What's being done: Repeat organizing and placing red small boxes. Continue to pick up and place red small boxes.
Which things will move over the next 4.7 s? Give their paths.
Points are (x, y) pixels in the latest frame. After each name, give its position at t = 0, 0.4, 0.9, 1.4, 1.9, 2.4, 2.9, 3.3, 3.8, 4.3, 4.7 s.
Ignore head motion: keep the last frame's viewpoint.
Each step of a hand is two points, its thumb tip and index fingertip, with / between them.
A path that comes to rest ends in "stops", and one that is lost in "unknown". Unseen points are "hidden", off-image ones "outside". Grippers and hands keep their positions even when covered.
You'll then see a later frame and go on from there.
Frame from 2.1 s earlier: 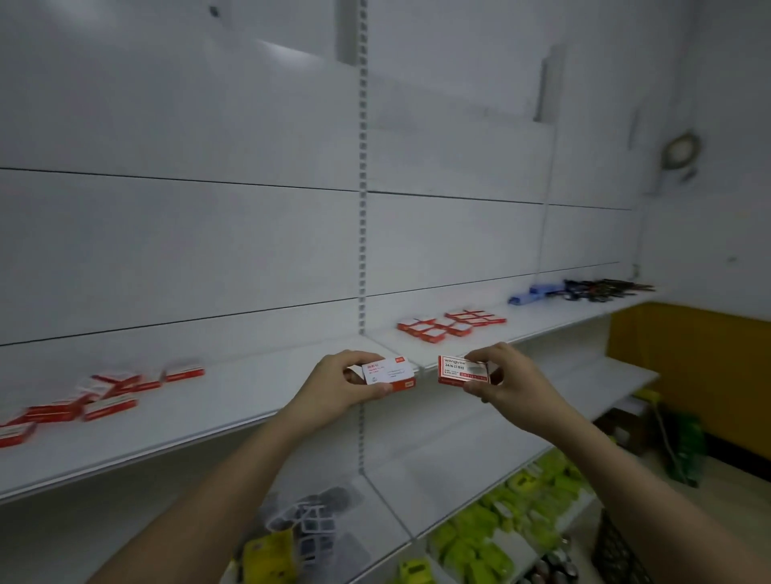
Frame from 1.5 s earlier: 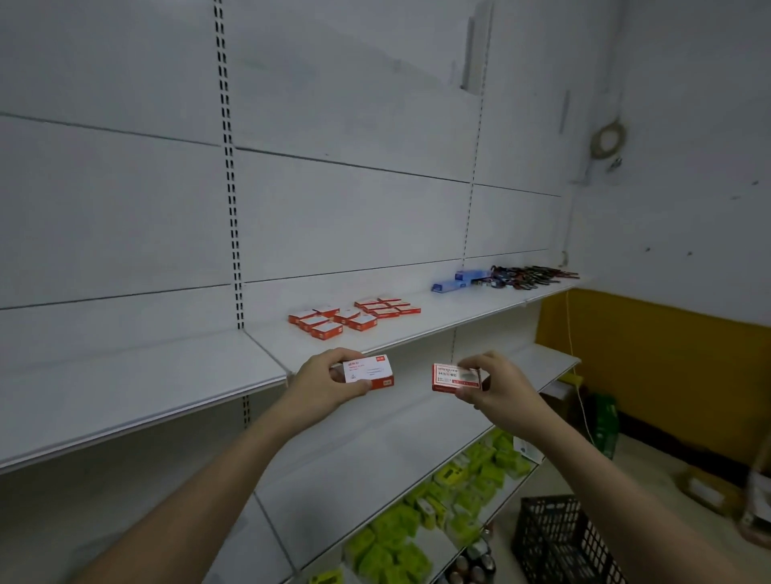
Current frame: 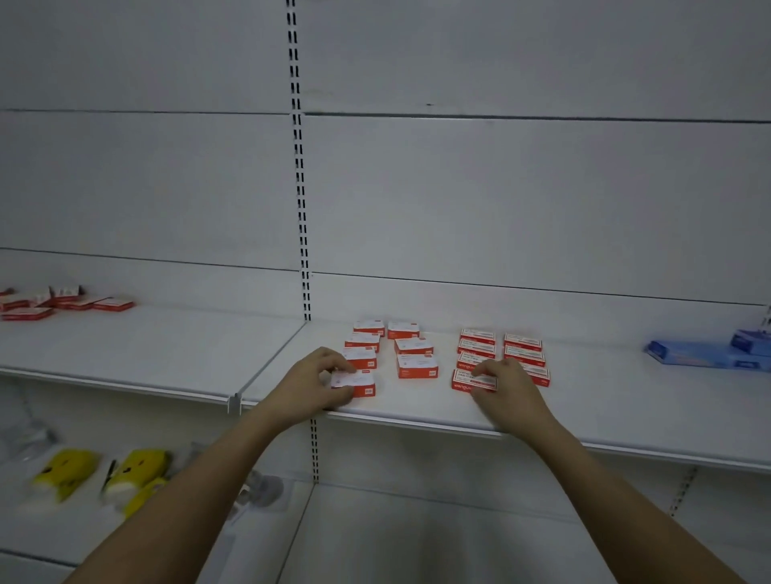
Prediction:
red and white staple box: hidden hidden hidden hidden hidden hidden hidden (16, 294) outside outside outside
left hand: (355, 389)/(356, 373) (347, 383)/(355, 365) (338, 365)/(340, 352) (209, 350)/(200, 351) outside outside outside outside outside outside outside
right hand: (473, 388)/(473, 371) (477, 387)/(478, 366) (484, 374)/(491, 358) (250, 358)/(264, 366) outside outside outside/(3, 292) outside/(23, 297) outside outside outside

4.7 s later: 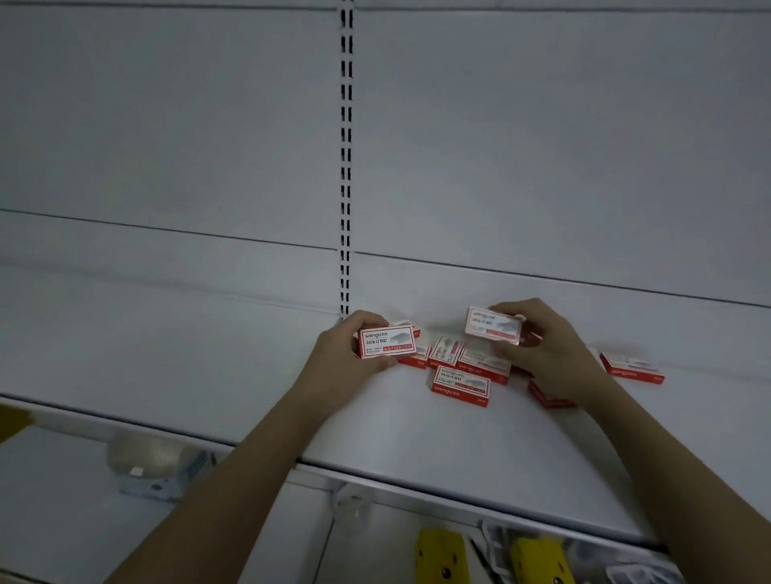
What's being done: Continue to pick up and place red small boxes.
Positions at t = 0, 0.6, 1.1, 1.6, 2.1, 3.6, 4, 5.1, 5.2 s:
red and white staple box: (387, 341) (447, 341) (421, 400) stops
red and white staple box: (493, 325) (658, 330) (609, 401) (572, 307) (564, 332) outside hidden hidden hidden
small white-topped red box: hidden hidden hidden (513, 329) (525, 346) outside hidden hidden outside
left hand: (393, 364)/(390, 331) (449, 357)/(445, 327) (438, 393)/(420, 353) (495, 325)/(515, 318) (523, 360)/(522, 337) outside unknown
right hand: (496, 346)/(492, 312) (659, 354)/(663, 314) (612, 419)/(606, 379) (575, 323)/(570, 297) (567, 340)/(557, 321) outside unknown

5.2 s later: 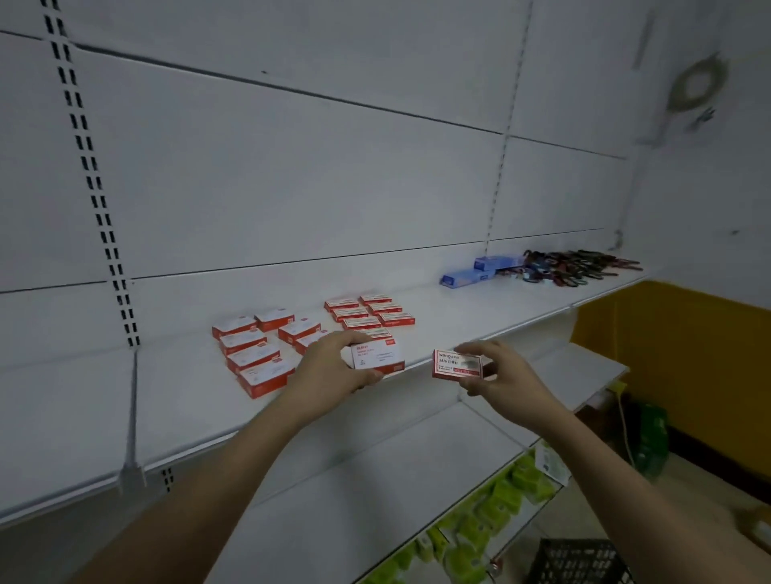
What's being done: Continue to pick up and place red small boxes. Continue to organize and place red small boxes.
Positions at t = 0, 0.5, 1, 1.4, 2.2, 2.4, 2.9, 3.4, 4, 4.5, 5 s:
red and white staple box: (457, 365) (420, 325) (414, 331) stops
small white-topped red box: (377, 355) (342, 351) (340, 359) (336, 360) stops
left hand: (382, 373)/(370, 334) (361, 361)/(337, 332) (361, 363)/(345, 339) (352, 358)/(343, 338) (303, 369)/(276, 362) (171, 428)/(129, 430) unknown
right hand: (463, 376)/(455, 349) (427, 332)/(419, 312) (423, 333)/(413, 323) (417, 332)/(408, 322) (350, 361)/(339, 365) (230, 412)/(230, 419) unknown

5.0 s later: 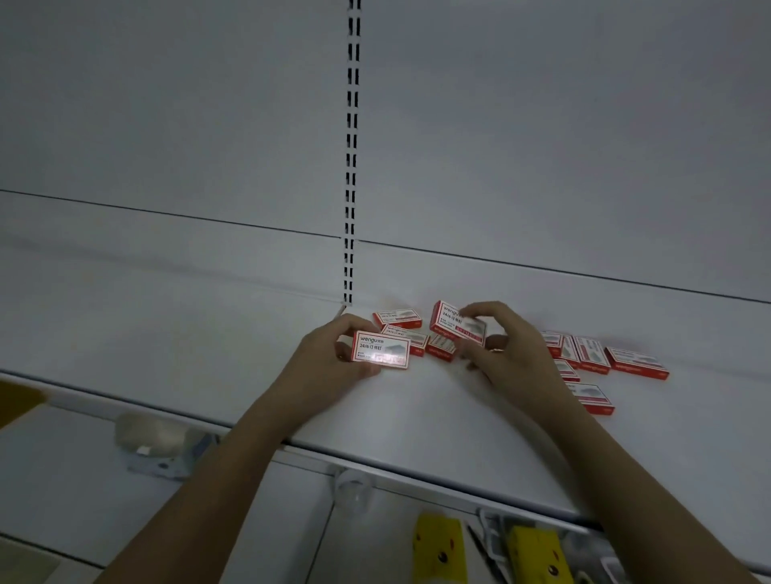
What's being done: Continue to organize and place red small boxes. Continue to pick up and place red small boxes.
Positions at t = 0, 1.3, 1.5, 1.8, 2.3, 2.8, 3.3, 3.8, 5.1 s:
red and white staple box: (381, 349) (392, 344) (469, 343) outside hidden hidden hidden outside outside
red and white staple box: (458, 324) (519, 361) (628, 366) outside hidden hidden hidden hidden hidden
left hand: (378, 369)/(382, 335) (384, 368)/(388, 336) (461, 366)/(464, 330) outside unknown
right hand: (459, 341)/(462, 315) (525, 385)/(521, 343) (624, 390)/(627, 342) outside unknown

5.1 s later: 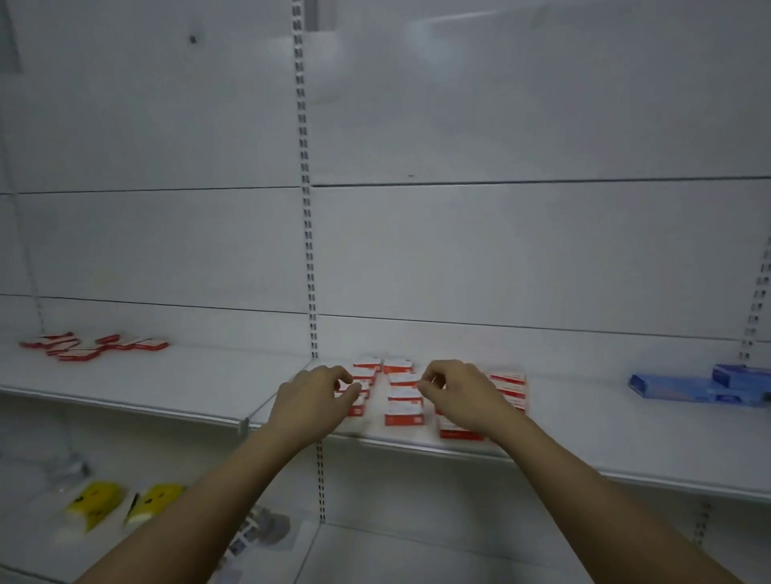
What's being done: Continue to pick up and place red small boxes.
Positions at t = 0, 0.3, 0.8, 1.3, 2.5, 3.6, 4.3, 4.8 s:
red and white staple box: (35, 343) (35, 343) (35, 343) (35, 343) (36, 343) (37, 317) (41, 318) (38, 281)
red and white staple box: (58, 343) (58, 343) (58, 343) (58, 343) (60, 343) (56, 313) (70, 317) (52, 285)
left hand: (361, 379)/(354, 377) (202, 399)/(198, 404) outside outside (20, 346)/(43, 335) (30, 323)/(38, 307) (32, 325)/(42, 311) (28, 287)/(43, 275)
right hand: (418, 379)/(421, 387) (253, 393)/(261, 405) outside outside (76, 330)/(80, 335) (65, 322)/(67, 305) (75, 326)/(79, 312) (57, 292)/(70, 278)

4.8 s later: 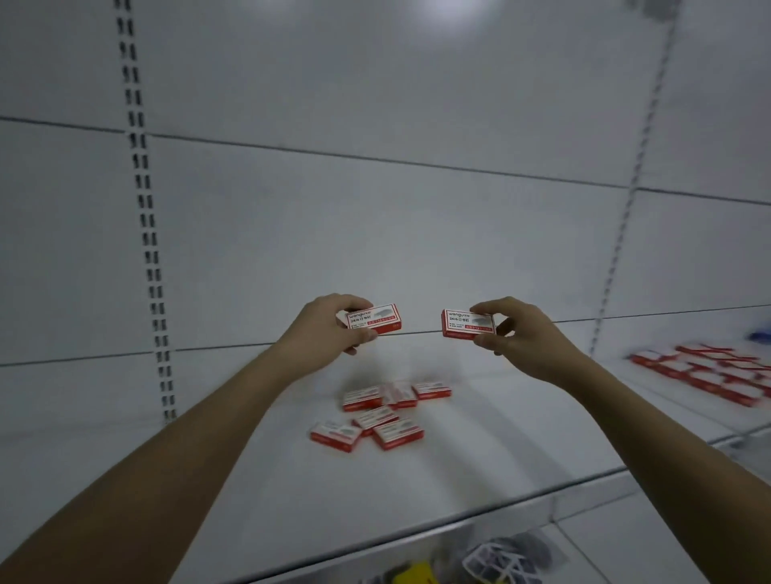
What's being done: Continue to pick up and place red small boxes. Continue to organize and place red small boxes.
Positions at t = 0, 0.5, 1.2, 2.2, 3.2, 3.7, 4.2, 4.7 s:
red and white staple box: (373, 319) (711, 374) outside (756, 333) (704, 344) (741, 341) (741, 341) hidden
red and white staple box: (467, 324) outside outside outside (735, 339) (746, 340) (746, 340) hidden
left hand: (371, 332)/(372, 308) (738, 394)/(728, 365) outside (768, 337)/(753, 330) (709, 344)/(696, 339) (749, 332)/(725, 330) outside/(769, 358) outside
right hand: (478, 334)/(473, 309) outside outside outside (729, 342)/(726, 338) (768, 320)/(760, 321) outside outside

